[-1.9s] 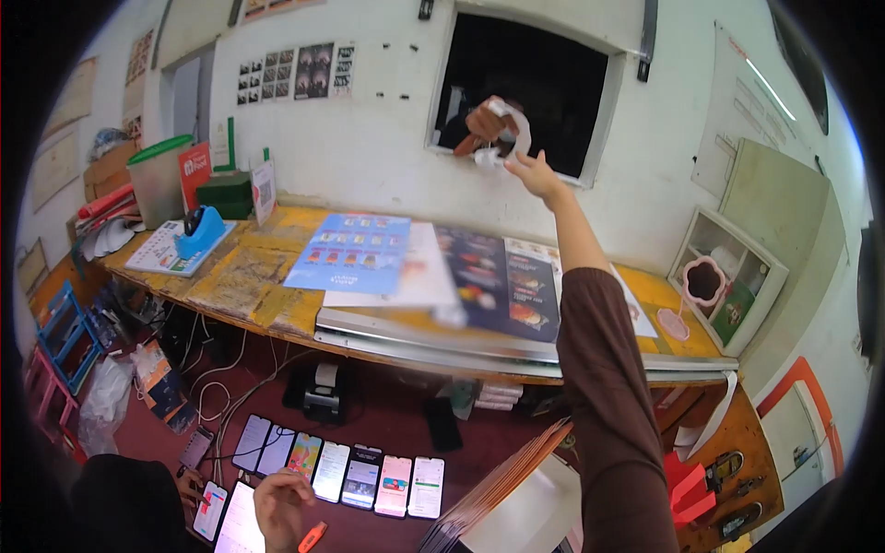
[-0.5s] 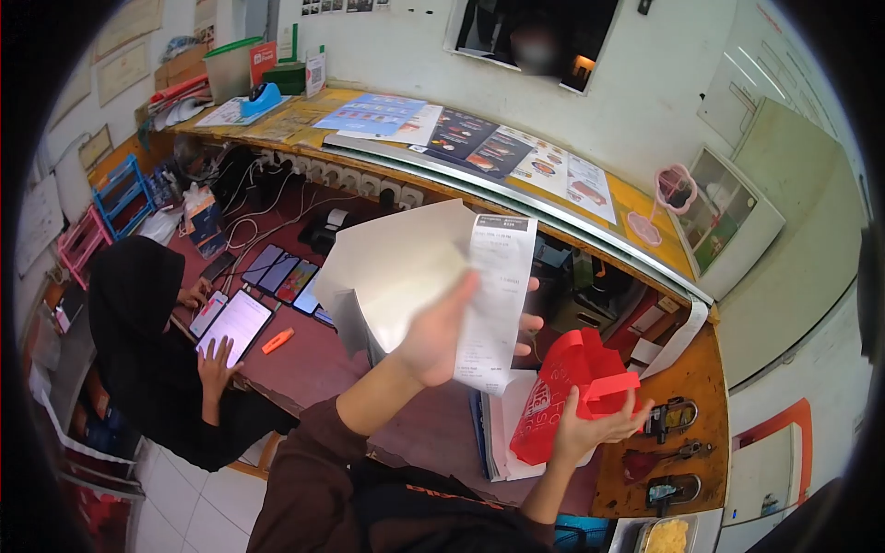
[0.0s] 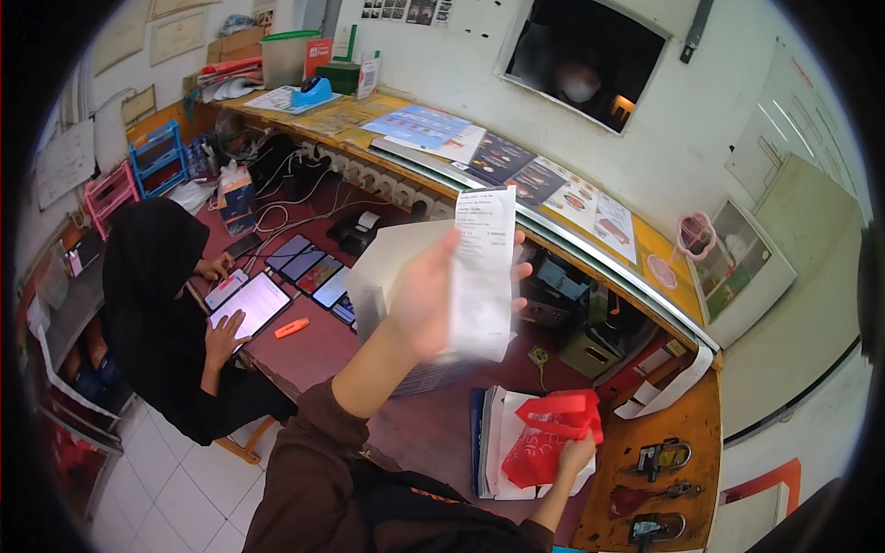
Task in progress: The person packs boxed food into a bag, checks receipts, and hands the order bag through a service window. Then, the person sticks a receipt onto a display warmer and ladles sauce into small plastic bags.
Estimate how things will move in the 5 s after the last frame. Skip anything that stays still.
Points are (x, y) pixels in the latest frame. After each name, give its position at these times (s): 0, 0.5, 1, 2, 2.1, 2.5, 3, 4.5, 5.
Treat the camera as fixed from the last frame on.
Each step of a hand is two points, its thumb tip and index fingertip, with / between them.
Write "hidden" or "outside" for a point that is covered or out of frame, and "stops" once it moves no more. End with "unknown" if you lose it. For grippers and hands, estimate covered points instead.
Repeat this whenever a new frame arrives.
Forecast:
long white paper receipt: (483, 274) (430, 206) (319, 184) (303, 247) (289, 284) (200, 438) hidden hidden hidden
red tote bag: (550, 437) (619, 357) (589, 144) (365, 47) (365, 47) hidden hidden hidden hidden
left hand: (455, 230)/(504, 219) (399, 171)/(445, 158) (290, 173)/(330, 159) (283, 239)/(309, 232) (264, 277)/(280, 264) (207, 454)/(195, 438) (97, 445)/(86, 438) (136, 477)/(137, 480) (165, 472)/(165, 469)
right hand: (573, 435)/(578, 427) (691, 336)/(703, 319) (632, 90)/(627, 71) (297, 330)/(319, 290) (277, 357)/(296, 331) (204, 435)/(202, 430) (105, 434)/(104, 444) (120, 398)/(117, 401) (232, 402)/(229, 403)

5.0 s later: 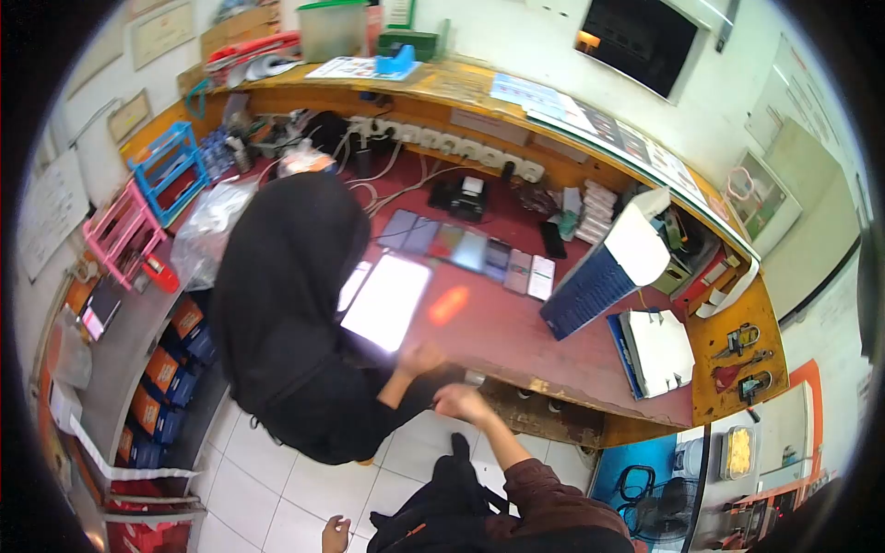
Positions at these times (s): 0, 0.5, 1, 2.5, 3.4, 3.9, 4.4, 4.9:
stack of navy and white food boxes: (608, 274) (612, 273) (633, 285) (634, 267) stops
printed order slip with orange marking: hidden hidden hidden (534, 196) (559, 247) (570, 274) (562, 298) (560, 286)
short white receipt slip: hidden hidden hidden hidden (523, 201) (538, 147) (587, 154) (556, 140)
left hand: (349, 521)/(341, 517) (567, 291)/(556, 272) (602, 256)/(599, 254) (472, 205)/(480, 194) (535, 172)/(535, 173) (556, 134)/(536, 114) (592, 155)/(587, 138) (581, 203)/(563, 180)
right hand: (449, 397)/(441, 401) (631, 275)/(647, 267) (632, 269)/(641, 265) (536, 190)/(535, 192) (563, 237)/(561, 245) (564, 268)/(571, 270) (561, 280)/(563, 287) (573, 260)/(569, 275)

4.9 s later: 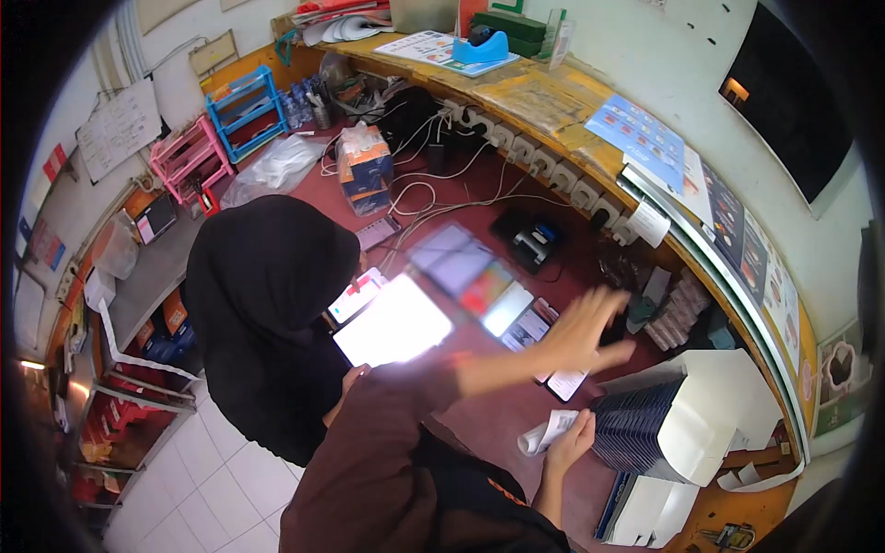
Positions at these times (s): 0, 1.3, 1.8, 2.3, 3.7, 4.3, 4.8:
printed order slip with orange marking: (546, 433) (484, 402) (491, 401) stops
orange highlighter: hidden (502, 429) (532, 435) (529, 432) (514, 442) (521, 442) (523, 443)
left hand: (624, 355)/(620, 305) (482, 406)/(486, 394) (483, 426)/(490, 409) (490, 430)/(494, 398) stops
right hand: (582, 409)/(567, 422) (484, 425)/(490, 431) (518, 423)/(521, 427) (519, 425)/(528, 416) (503, 426)/(510, 423) (507, 426)/(513, 423) (511, 428)/(517, 425)

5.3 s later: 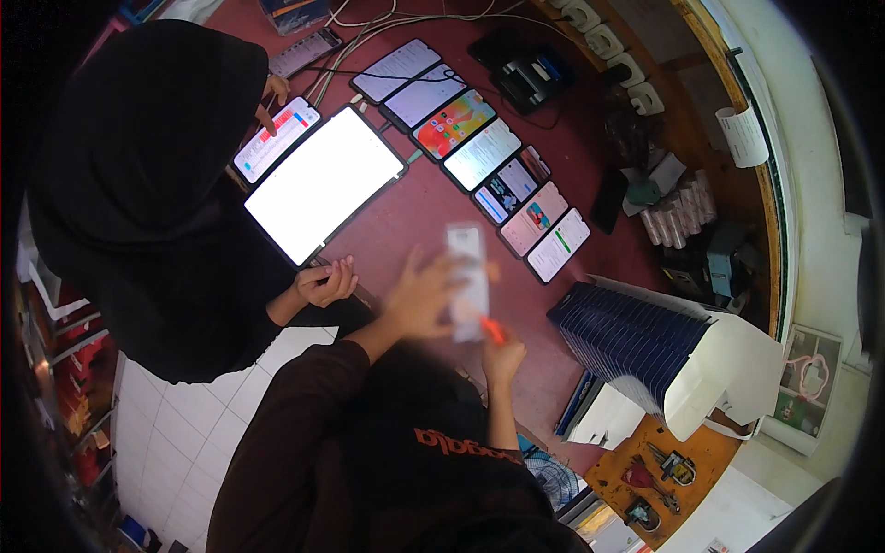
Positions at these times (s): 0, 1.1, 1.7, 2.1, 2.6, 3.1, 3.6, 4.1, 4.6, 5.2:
printed order slip with orange marking: (467, 281) (468, 281) (466, 275) (476, 273) (439, 283) (263, 439) (191, 506) (139, 515) hidden hidden
orange highlighter: (494, 330) (475, 341) (507, 277) (481, 330) hidden hidden hidden hidden hidden hidden
left hand: (457, 322)/(466, 282) (457, 330)/(466, 282) (485, 299)/(471, 281) (476, 317)/(474, 303) (456, 317)/(441, 295) (313, 424)/(297, 401) (181, 521)/(181, 512) (138, 523)/(137, 515) unknown
right hand: (487, 326)/(495, 320) (474, 337)/(483, 333) (510, 279)/(505, 268) (487, 331)/(480, 309) (361, 389)/(352, 370) (230, 505)/(222, 496) (191, 513)/(190, 505) (141, 521)/(140, 517) (98, 503)/(100, 501) unknown

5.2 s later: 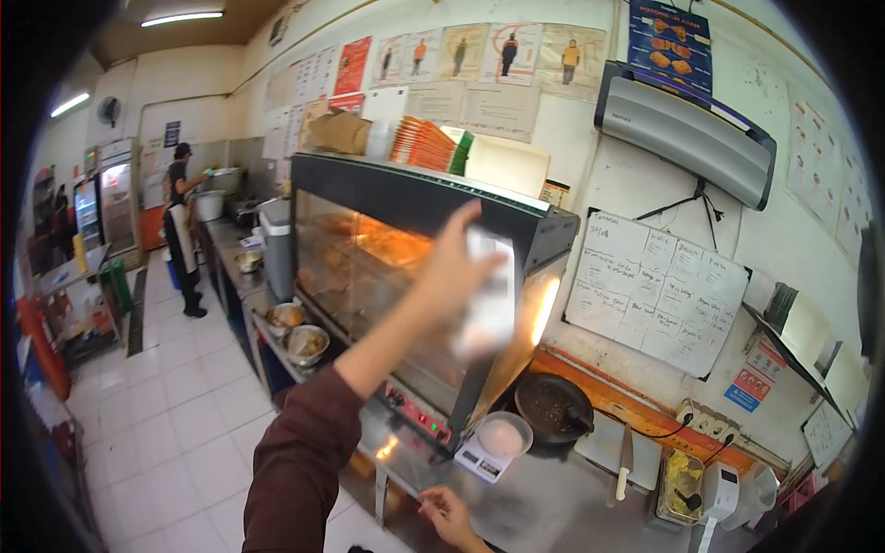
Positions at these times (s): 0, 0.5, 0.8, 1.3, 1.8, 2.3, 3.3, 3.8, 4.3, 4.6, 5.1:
printed order slip with orange marking: (487, 294) (497, 242) (490, 224) (489, 217) (479, 221) (479, 216) (479, 216) (479, 216) hidden hidden hidden
left hand: (498, 266)/(486, 229) (492, 212)/(494, 190) (472, 205)/(476, 189) (465, 203)/(470, 189) (465, 208)/(473, 190) (431, 431)/(441, 422) (358, 510)/(355, 499) (262, 552)/(252, 549) (179, 449)/(176, 453) (180, 431)/(177, 440) (158, 344)/(156, 350)
right hand: (428, 502)/(427, 496) (416, 443)/(418, 436) (410, 439)/(414, 435) (406, 431)/(408, 428) (406, 435)/(407, 429) (421, 441)/(422, 436) (413, 504)/(416, 497) (342, 487)/(345, 480) (266, 430)/(268, 422) (259, 398)/(262, 399) (195, 250)/(195, 248)

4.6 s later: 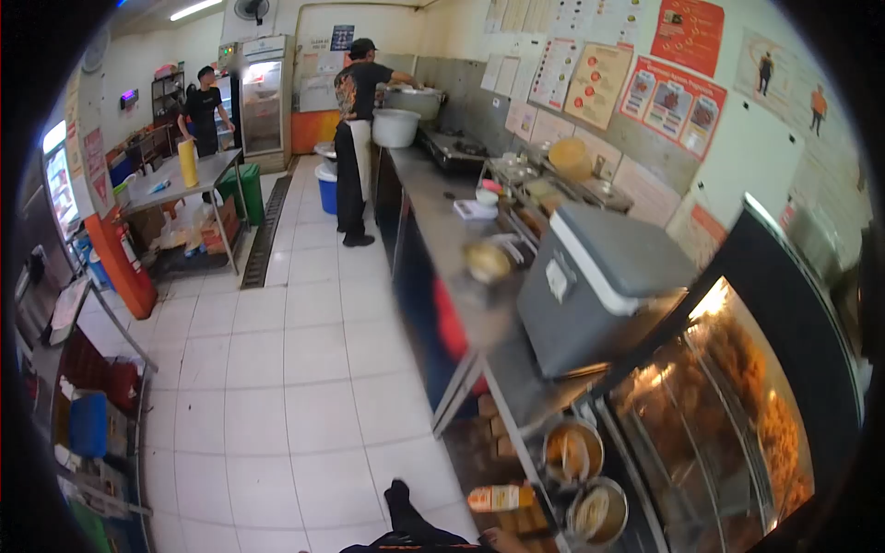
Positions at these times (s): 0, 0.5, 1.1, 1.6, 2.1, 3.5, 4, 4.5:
pack of clear plastic bags: hidden (465, 193) (498, 216) (467, 194) (475, 206) (497, 221) stops
small clear plastic bag: hidden hidden hidden hidden hidden (496, 214) (474, 187) (459, 177)
left hand: (325, 544)/(316, 547) (292, 385)/(287, 389) (386, 208)/(387, 206) (466, 191)/(466, 194) (466, 195)/(484, 186) (489, 208)/(506, 202) (480, 185)/(475, 188) (456, 170)/(458, 171)
right hand: (478, 540)/(477, 533) (394, 239)/(393, 233) (489, 227)/(494, 225) (467, 190)/(470, 191) (477, 208)/(479, 209) (496, 215)/(501, 215) (471, 184)/(472, 188) (461, 183)/(461, 184)

